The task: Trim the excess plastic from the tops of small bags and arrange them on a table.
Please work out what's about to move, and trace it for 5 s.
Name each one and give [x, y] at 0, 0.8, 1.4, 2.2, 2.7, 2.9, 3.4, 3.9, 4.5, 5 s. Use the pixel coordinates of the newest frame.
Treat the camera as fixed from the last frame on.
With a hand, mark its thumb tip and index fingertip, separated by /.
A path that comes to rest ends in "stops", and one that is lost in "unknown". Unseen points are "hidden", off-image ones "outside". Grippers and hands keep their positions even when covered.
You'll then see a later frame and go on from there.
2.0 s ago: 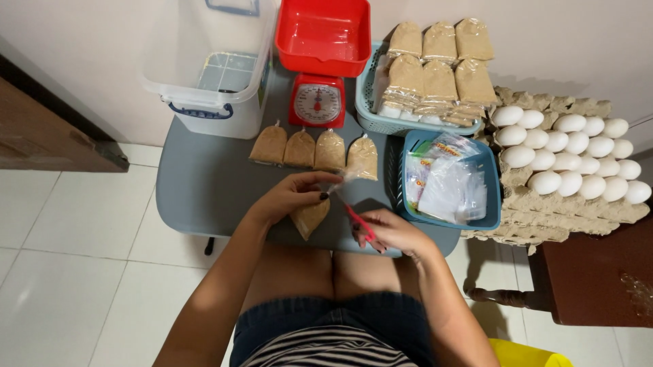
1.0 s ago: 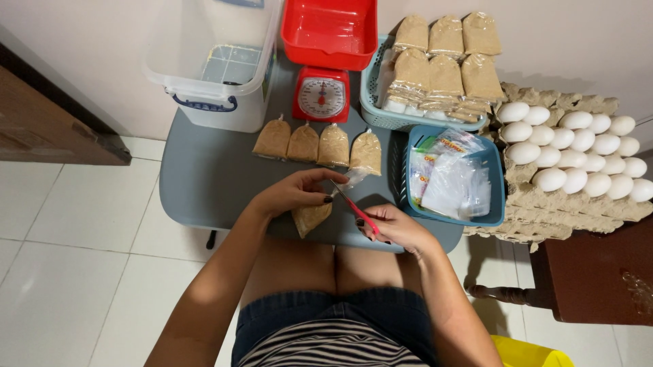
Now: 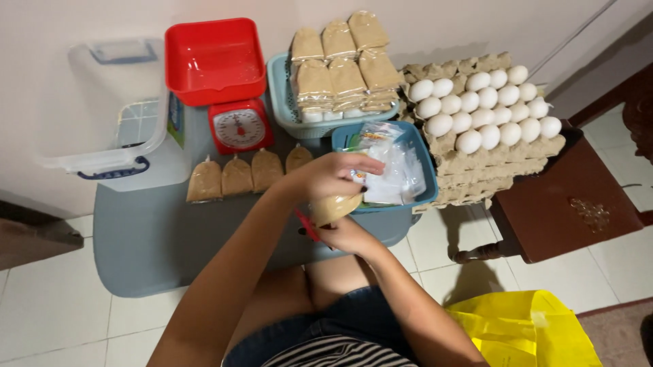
red-handled scissors: [307, 224] [318, 204] [312, 202] [305, 204] [298, 213] [299, 210] [302, 207] [299, 208] stops
small bag of brown sugar: [336, 207] [281, 218] [286, 220] [284, 222] [277, 212] [275, 211] [253, 201] [206, 176] [199, 176] [199, 174]
left hand: [359, 189]/[381, 166] [277, 194]/[270, 173] [288, 216]/[287, 201] [284, 215]/[285, 206] [267, 197]/[268, 195] [262, 196]/[264, 193] [243, 200]/[240, 189] [197, 167]/[195, 151] [221, 196]/[215, 175] [217, 191]/[215, 169]
right hand: [311, 227]/[312, 232] [298, 216]/[296, 207] [296, 211]/[296, 206] [295, 215]/[295, 215] [293, 220]/[292, 219] [295, 220]/[292, 219] [291, 219]/[286, 218] [288, 222]/[285, 227] stops

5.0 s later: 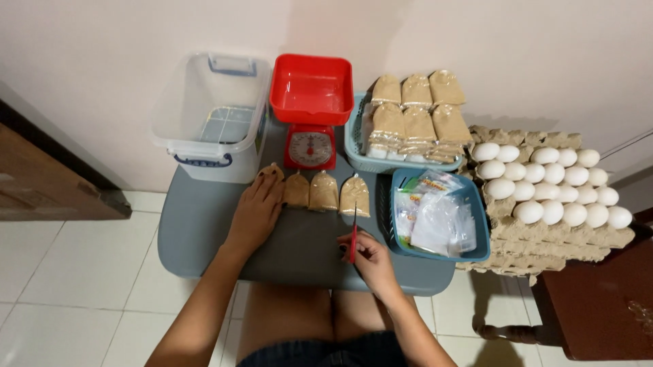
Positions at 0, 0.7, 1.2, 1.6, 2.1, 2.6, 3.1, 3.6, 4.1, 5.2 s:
small bag of brown sugar: [446, 88] [446, 88] [446, 88] [446, 88] [451, 88] [448, 91] [450, 86] [334, 234] [327, 240] [313, 242]
left hand: [280, 201]/[284, 181] [275, 200]/[277, 179] [275, 200]/[279, 179] [355, 191]/[361, 179] [453, 85]/[444, 73] [449, 87]/[438, 76] [454, 74]/[455, 69] [329, 222]/[329, 211] [324, 211]/[331, 203] [322, 218]/[327, 201]
right hand: [342, 250]/[338, 254] [342, 250]/[339, 257] [344, 250]/[341, 252] [349, 246]/[344, 241] [343, 248]/[339, 242] [344, 245]/[344, 251] [348, 248]/[343, 242] [348, 248]/[348, 241] [343, 249]/[342, 245] [351, 249]/[352, 262]

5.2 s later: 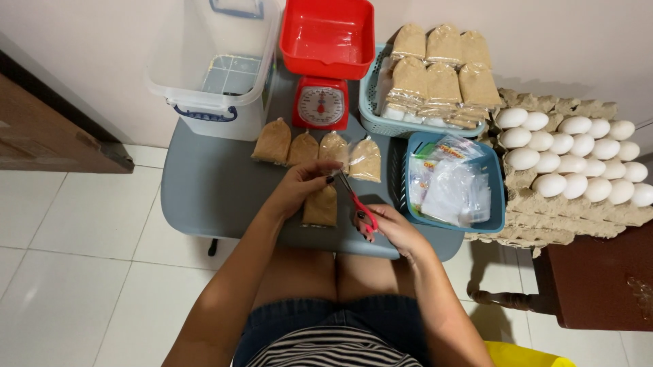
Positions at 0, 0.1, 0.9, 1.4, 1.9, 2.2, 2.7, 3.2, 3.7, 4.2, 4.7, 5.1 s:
red-handled scissors: [358, 206] [358, 206] [360, 210] [359, 211] [368, 203] [366, 208] [363, 215] [387, 191] [371, 200] [375, 196] [377, 197] [384, 194]
small bag of brown sugar: [320, 205] [320, 206] [316, 219] [319, 219] [319, 210] [378, 223] [410, 210] [357, 204] [346, 200] [344, 209] [343, 213] [351, 213]
left hand: [332, 181]/[338, 163] [332, 182]/[338, 163] [334, 197]/[344, 177] [334, 199]/[343, 179] [317, 184]/[323, 159] [391, 197]/[407, 167] [435, 192]/[453, 176] [364, 173]/[375, 147] [346, 181]/[345, 165] [345, 210]/[345, 196] [344, 198]/[347, 195] [343, 221]/[345, 205]
right hand: [360, 214]/[360, 227] [360, 215]/[360, 228] [363, 217]/[366, 226] [361, 221]/[369, 230] [366, 213]/[369, 224] [366, 205]/[360, 210] [386, 212]/[377, 212] [367, 203]/[362, 201] [351, 211]/[352, 207] [354, 206]/[355, 201] [357, 204]/[357, 200] [365, 199]/[364, 194]

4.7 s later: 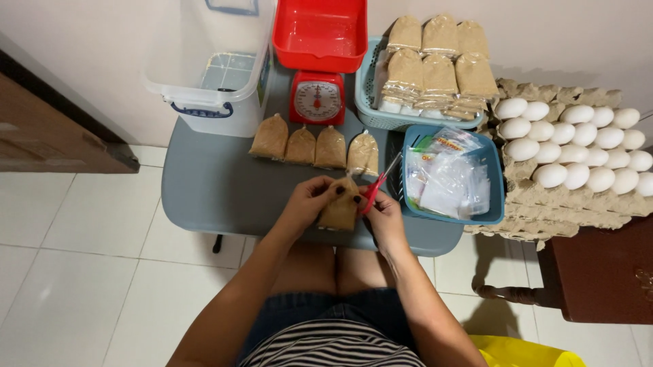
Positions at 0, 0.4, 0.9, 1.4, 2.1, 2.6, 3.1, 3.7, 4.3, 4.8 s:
red-handled scissors: [374, 189] [382, 186] [366, 194] [366, 192] [365, 194] [368, 193] [369, 193] [370, 193] [368, 196] [364, 201]
small bag of brown sugar: [340, 205] [348, 205] [340, 189] [337, 187] [303, 140] [306, 142] [302, 142] stops
left hand: [341, 190]/[344, 188] [341, 213]/[343, 197] [337, 194]/[338, 180] [339, 181]/[337, 171] [307, 137]/[301, 118] [298, 135]/[300, 122] [312, 152]/[317, 131] [316, 152]/[316, 127] [325, 159]/[320, 130] [402, 111]/[410, 90]

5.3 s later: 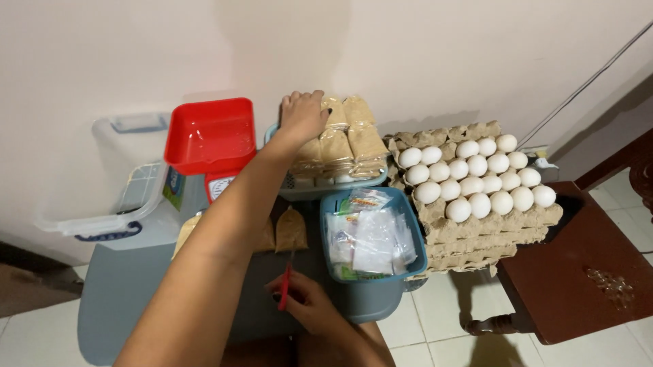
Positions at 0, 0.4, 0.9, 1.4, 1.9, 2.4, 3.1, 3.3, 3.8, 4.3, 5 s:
red-handled scissors: [286, 281] [286, 280] [293, 281] [301, 278] [299, 276] [295, 275] [289, 291] [292, 289] [290, 288] [286, 290] [279, 289]
small bag of brown sugar: [333, 111] [332, 112] [312, 141] [273, 272] [268, 272] [260, 275] [229, 299] [227, 304] [221, 307] [223, 307] [310, 275]
left hand: [328, 109]/[322, 98] [320, 105]/[323, 98] [286, 135]/[297, 124] [253, 269]/[255, 254] [254, 252]/[260, 248] [252, 249]/[243, 248] [239, 279]/[252, 257] [241, 285]/[258, 264] [241, 291]/[256, 268] [242, 289]/[258, 267] [328, 258]/[351, 235]
right hand: [276, 296]/[268, 289] [276, 295]/[268, 289] [280, 295]/[280, 294] [283, 292]/[287, 289] [281, 289]/[282, 286] [276, 292]/[278, 293] [290, 296]/[281, 297] [292, 295]/[284, 295] [293, 294]/[287, 298] [287, 296]/[288, 307] [281, 298]/[285, 304]

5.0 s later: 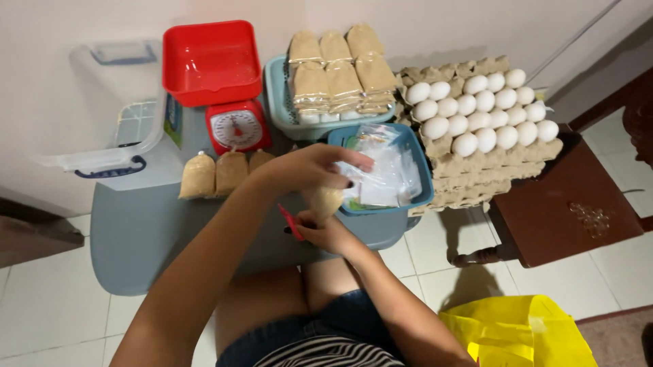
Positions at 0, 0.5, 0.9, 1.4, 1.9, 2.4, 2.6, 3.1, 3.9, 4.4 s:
red-handled scissors: [290, 221] [293, 222] [314, 205] [301, 210] [308, 204] stops
small bag of brown sugar: [325, 201] [340, 194] [268, 215] [275, 212] [261, 169] stops
left hand: [343, 183]/[365, 161] [362, 175]/[379, 152] [274, 182]/[273, 156] [269, 212]/[256, 184] [261, 163]/[265, 143] [256, 158]/[261, 146] [271, 169]/[271, 156] [268, 167]/[270, 154] [279, 188]/[271, 161] [280, 188]/[274, 161]
right hand: [292, 229]/[297, 234] [296, 226]/[298, 231] [297, 220]/[292, 215] [286, 223]/[291, 223] [291, 216]/[290, 214] stops

